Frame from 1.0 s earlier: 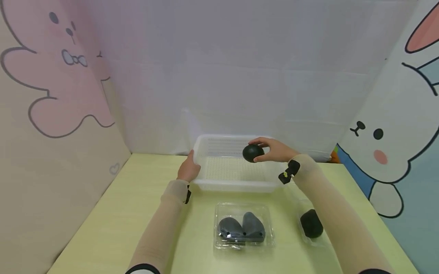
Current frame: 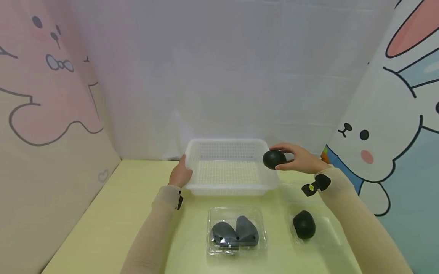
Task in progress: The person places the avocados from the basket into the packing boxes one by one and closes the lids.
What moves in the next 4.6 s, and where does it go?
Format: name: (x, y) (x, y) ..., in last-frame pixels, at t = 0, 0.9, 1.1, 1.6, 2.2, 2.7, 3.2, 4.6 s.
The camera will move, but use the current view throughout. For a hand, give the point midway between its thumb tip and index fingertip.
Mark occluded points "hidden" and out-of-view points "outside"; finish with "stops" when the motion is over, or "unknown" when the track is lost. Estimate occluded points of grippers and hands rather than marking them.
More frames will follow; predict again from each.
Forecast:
dark green avocado: (274, 159) (289, 169) (293, 173) (303, 180) (315, 190) (318, 197) (321, 205) (325, 219)
right hand: (272, 158) (288, 168) (291, 173) (300, 178) (312, 188) (315, 195) (319, 203) (322, 217)

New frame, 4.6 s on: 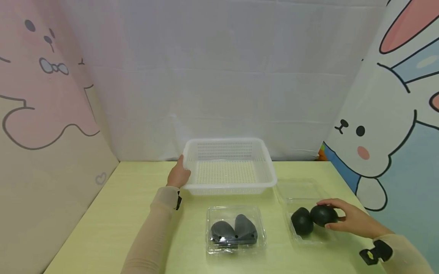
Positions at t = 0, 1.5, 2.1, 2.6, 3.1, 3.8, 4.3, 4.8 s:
dark green avocado: (323, 215) (326, 225) (324, 229) (323, 228) stops
left hand: (182, 163) (182, 163) (183, 163) (183, 163) (183, 162) (197, 156) (251, 172) (283, 196)
right hand: (320, 213) (320, 227) (320, 232) (320, 230) (319, 228) (325, 203) (332, 189) (327, 189)

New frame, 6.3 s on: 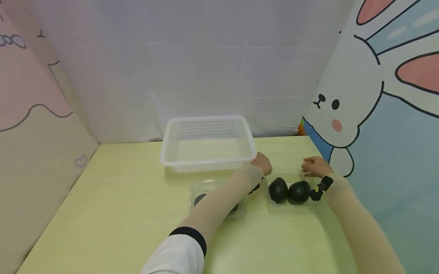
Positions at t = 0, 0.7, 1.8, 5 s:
left hand: (264, 168) (268, 160) (271, 192) (273, 181)
right hand: (301, 163) (309, 158) (318, 180) (315, 184)

